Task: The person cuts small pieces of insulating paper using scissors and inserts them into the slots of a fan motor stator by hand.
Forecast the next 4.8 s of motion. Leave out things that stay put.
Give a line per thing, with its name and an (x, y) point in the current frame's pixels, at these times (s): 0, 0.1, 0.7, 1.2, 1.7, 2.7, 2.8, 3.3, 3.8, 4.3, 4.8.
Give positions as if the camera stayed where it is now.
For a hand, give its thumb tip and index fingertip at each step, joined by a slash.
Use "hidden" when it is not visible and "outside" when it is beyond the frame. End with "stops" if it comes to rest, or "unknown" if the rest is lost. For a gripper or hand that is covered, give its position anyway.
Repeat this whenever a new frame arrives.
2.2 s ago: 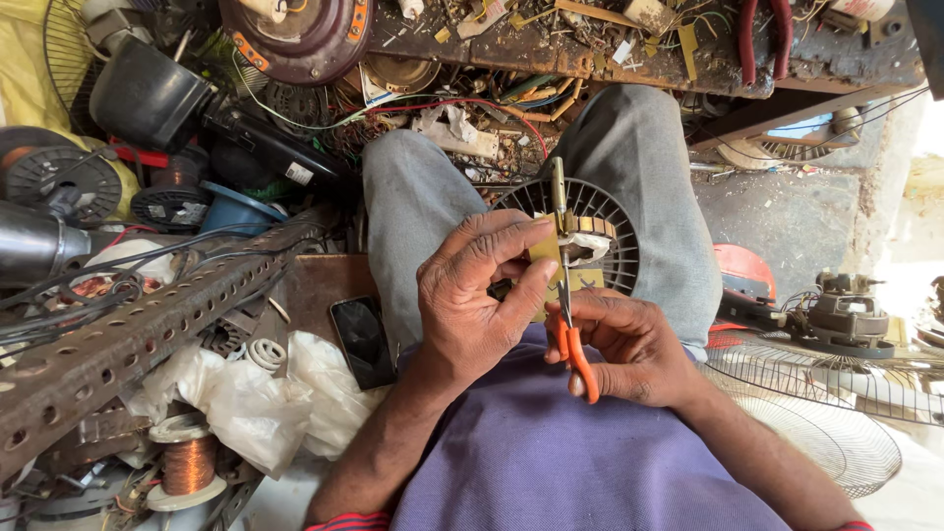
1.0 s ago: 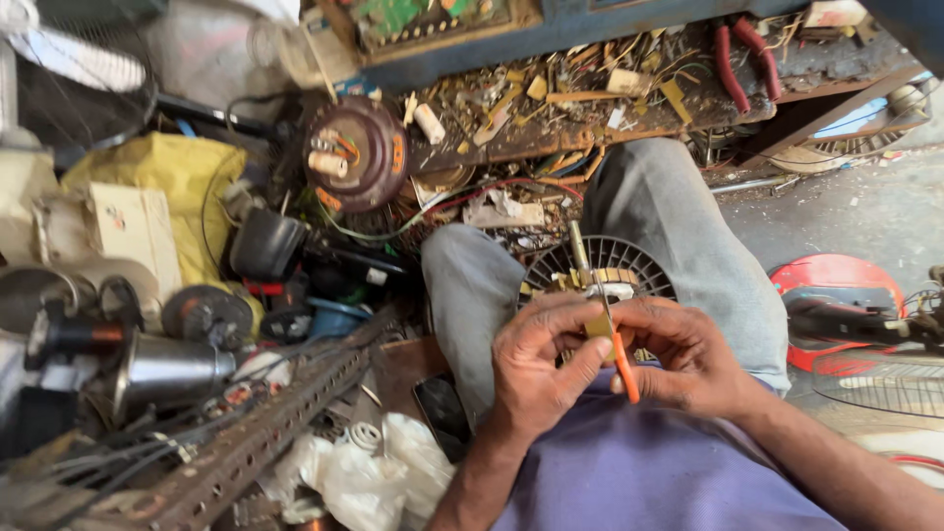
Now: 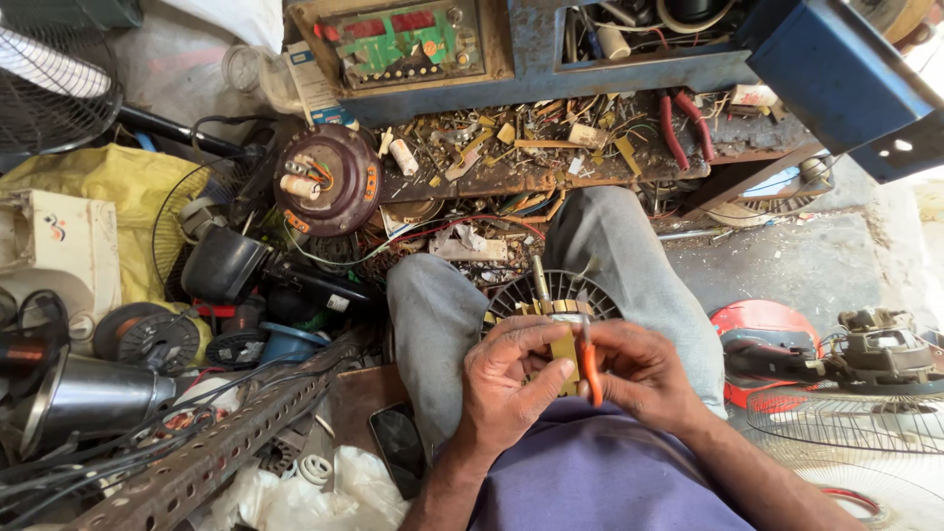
orange-handled scissors: (587, 351) (595, 342) (581, 377) stops
fan motor stator with shaft: (549, 311) (549, 311) (549, 311) (549, 311) (549, 311) (549, 311) (549, 311) (541, 305) (547, 311) (547, 334) (546, 327)
small yellow insulating paper piece: (562, 347) (547, 339) (549, 340) (548, 306) (551, 318) (577, 299) (577, 301) (569, 298) (563, 293) hidden hidden
left hand: (564, 366)/(562, 335) (551, 358)/(549, 328) (529, 341)/(521, 332) (542, 315)/(522, 295) (532, 321)/(527, 306) (570, 307)/(565, 276) (570, 309)/(564, 277) (558, 297)/(553, 267) (546, 287)/(553, 259) (556, 321)/(556, 329) (570, 317)/(550, 309)
right hand: (585, 389)/(572, 335) (600, 377)/(590, 326) (571, 361)/(567, 344) (575, 327)/(572, 305) (580, 339)/(579, 327) (586, 336)/(593, 302) (586, 335)/(597, 295) (580, 315)/(597, 272) (570, 322)/(574, 275) (556, 344)/(559, 297) (567, 335)/(559, 297)

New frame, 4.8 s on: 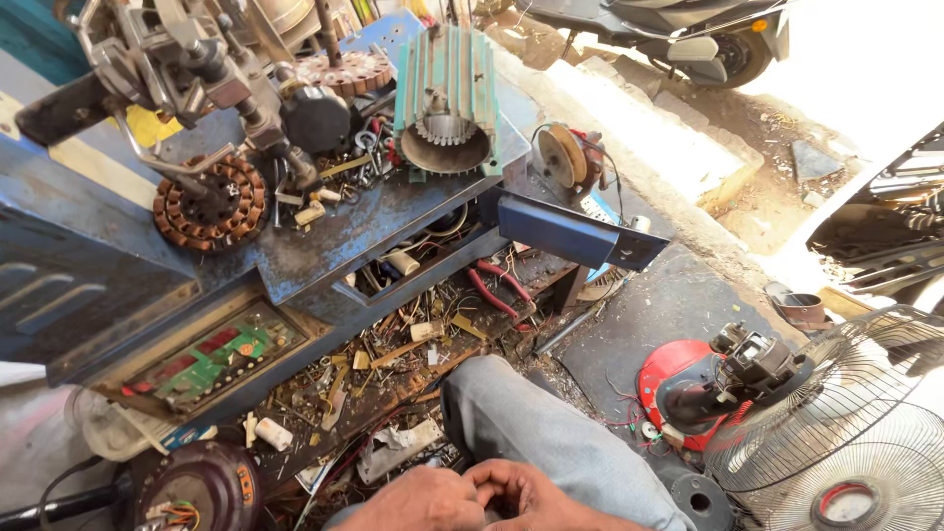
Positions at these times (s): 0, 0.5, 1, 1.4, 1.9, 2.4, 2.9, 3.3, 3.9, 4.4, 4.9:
fan motor stator with shaft: outside (458, 528) (453, 521) (431, 519) (429, 526) (442, 513) (432, 517) (424, 504) (427, 524) stops
left hand: (475, 521)/(455, 520) (474, 522)/(468, 494) outside outside outside outside/(398, 520) outside outside outside/(373, 516) outside (407, 481)/(402, 485)
right hand: outside/(464, 490) (476, 526)/(458, 484) (493, 496)/(480, 491) (462, 504)/(453, 489) (450, 516)/(438, 500) (467, 500)/(459, 484) (402, 453)/(385, 438) (418, 488)/(407, 511) (415, 480)/(416, 488) (405, 509)/(397, 525) (396, 456)/(394, 452)

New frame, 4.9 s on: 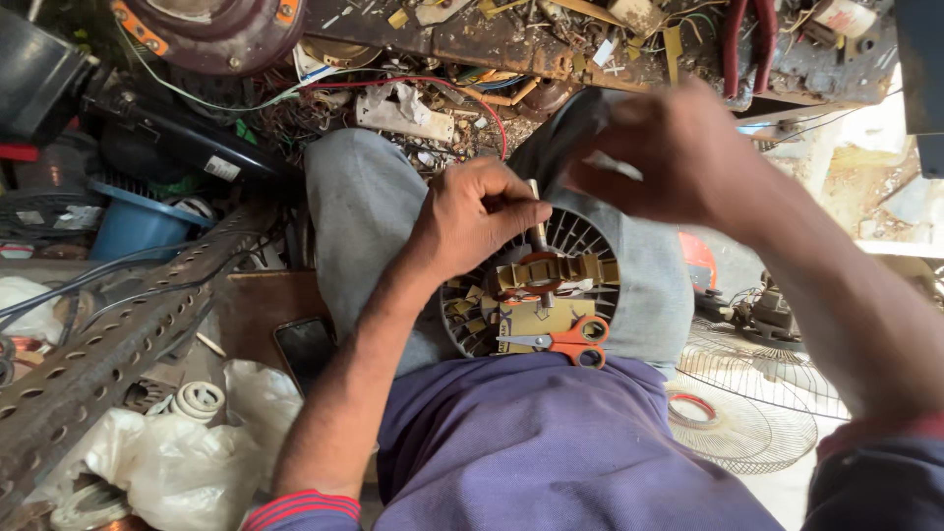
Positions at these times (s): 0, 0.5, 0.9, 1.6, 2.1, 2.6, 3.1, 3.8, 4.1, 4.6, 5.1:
fan motor stator with shaft: (549, 271) (567, 271) (557, 273) (566, 266) (578, 270) (576, 270) (594, 275) (575, 274) (573, 269) (559, 261) (569, 268)
left hand: (545, 210)/(528, 207) (593, 310)/(601, 294) (581, 299)/(577, 287) (593, 301)/(583, 292) (563, 294)/(525, 203) (606, 325)/(645, 275) (603, 295)/(608, 263) (571, 289)/(571, 276) (569, 296)/(569, 259) (569, 280)/(565, 205) (535, 277)/(528, 238)
right hand: (576, 180)/(576, 172) (629, 362)/(605, 341) (614, 244)/(607, 237) (593, 242)/(585, 237) (638, 284)/(649, 259) (604, 286)/(615, 270) (610, 298)/(623, 272) (612, 260)/(606, 259) (613, 258)/(576, 211) (589, 278)/(596, 247) (574, 245)/(536, 246)

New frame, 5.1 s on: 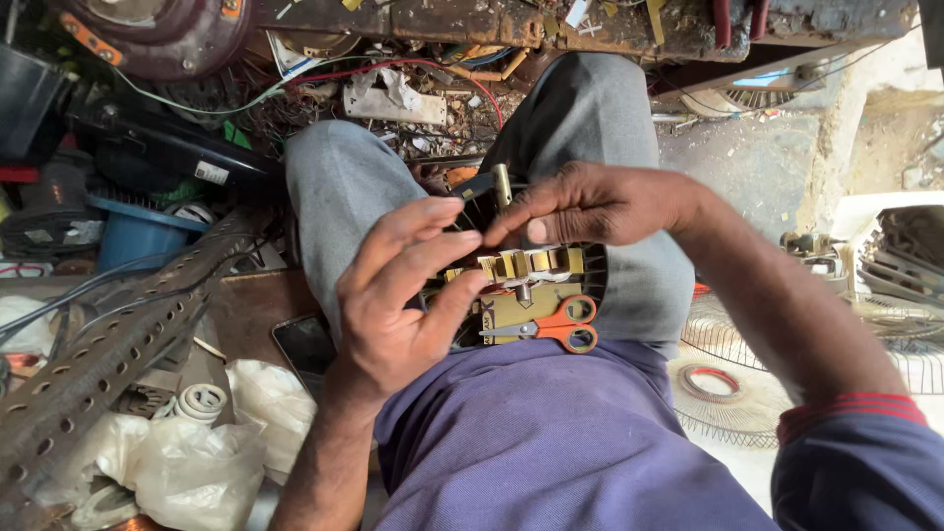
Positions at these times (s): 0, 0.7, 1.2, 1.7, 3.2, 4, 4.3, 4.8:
fan motor stator with shaft: (519, 265) (517, 258) (521, 271) (511, 273) (539, 293) (527, 283) (529, 295) (526, 307)
left hand: (482, 277)/(467, 238) (531, 289)/(529, 273) (499, 219)/(505, 210) (526, 228)/(529, 229) (529, 239)/(533, 214) (519, 229)/(526, 209) (548, 214)/(534, 219) (540, 281)/(538, 271)
right hand: (530, 241)/(494, 245) (612, 231)/(623, 225) (583, 337)/(574, 325) (572, 270)/(562, 246) (559, 181)/(555, 167) (592, 371)/(583, 357) (562, 177)/(557, 161) (564, 196)/(559, 178)

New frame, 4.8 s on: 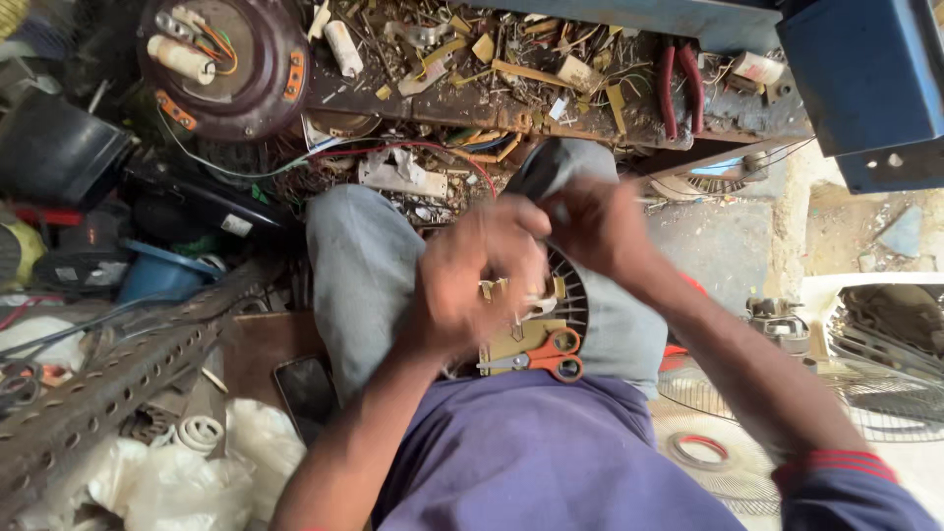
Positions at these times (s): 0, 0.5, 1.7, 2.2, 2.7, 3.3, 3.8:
left hand: (527, 275)/(525, 269) (525, 305)/(531, 294) (529, 225)/(526, 222) (529, 314)/(520, 297) (526, 316)/(526, 294) (512, 290)/(514, 277) (437, 279)/(435, 251)
right hand: (544, 224)/(540, 208) (541, 244)/(539, 234) (556, 182)/(562, 173) (559, 238)/(562, 231) (605, 280)/(593, 270) (540, 284)/(544, 265) (571, 353)/(561, 334)

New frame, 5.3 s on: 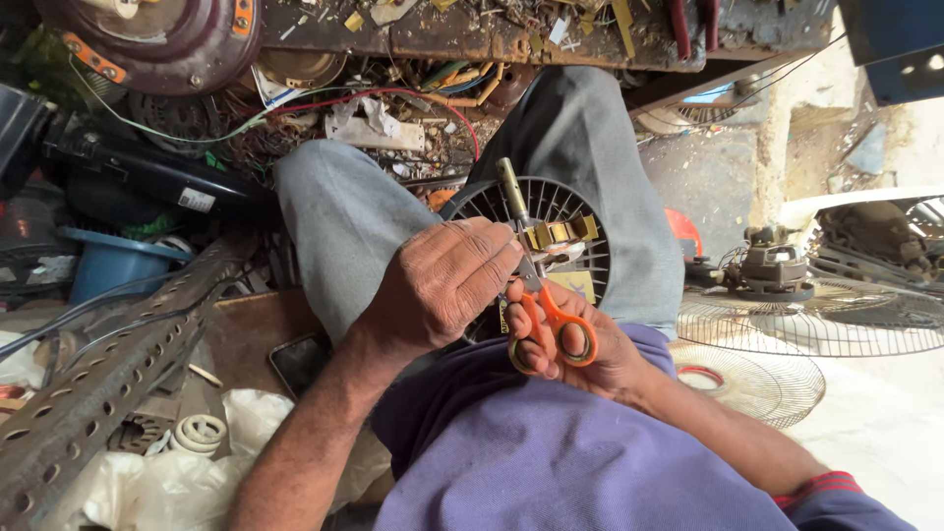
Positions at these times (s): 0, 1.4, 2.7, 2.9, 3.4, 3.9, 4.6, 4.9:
orange-handled scissors: (541, 298) (483, 320) (556, 310) stops
fan motor stator with shaft: (543, 239) (504, 256) (557, 256) (547, 248) (539, 261) (524, 250) (518, 250) (532, 248)
left hand: (508, 277)/(514, 242) (437, 292)/(453, 274) (560, 281)/(557, 258) (542, 260)/(540, 248) (461, 227)/(455, 207) (469, 233)/(454, 202) (493, 271)/(487, 260) (566, 275)/(569, 257)
right hand: (582, 331)/(510, 290) (509, 348)/(480, 314) (565, 268)/(584, 248) (569, 252)/(575, 232) (577, 248)/(543, 241) (543, 226)/(514, 229) (637, 301)/(621, 293) (572, 193)/(574, 182)

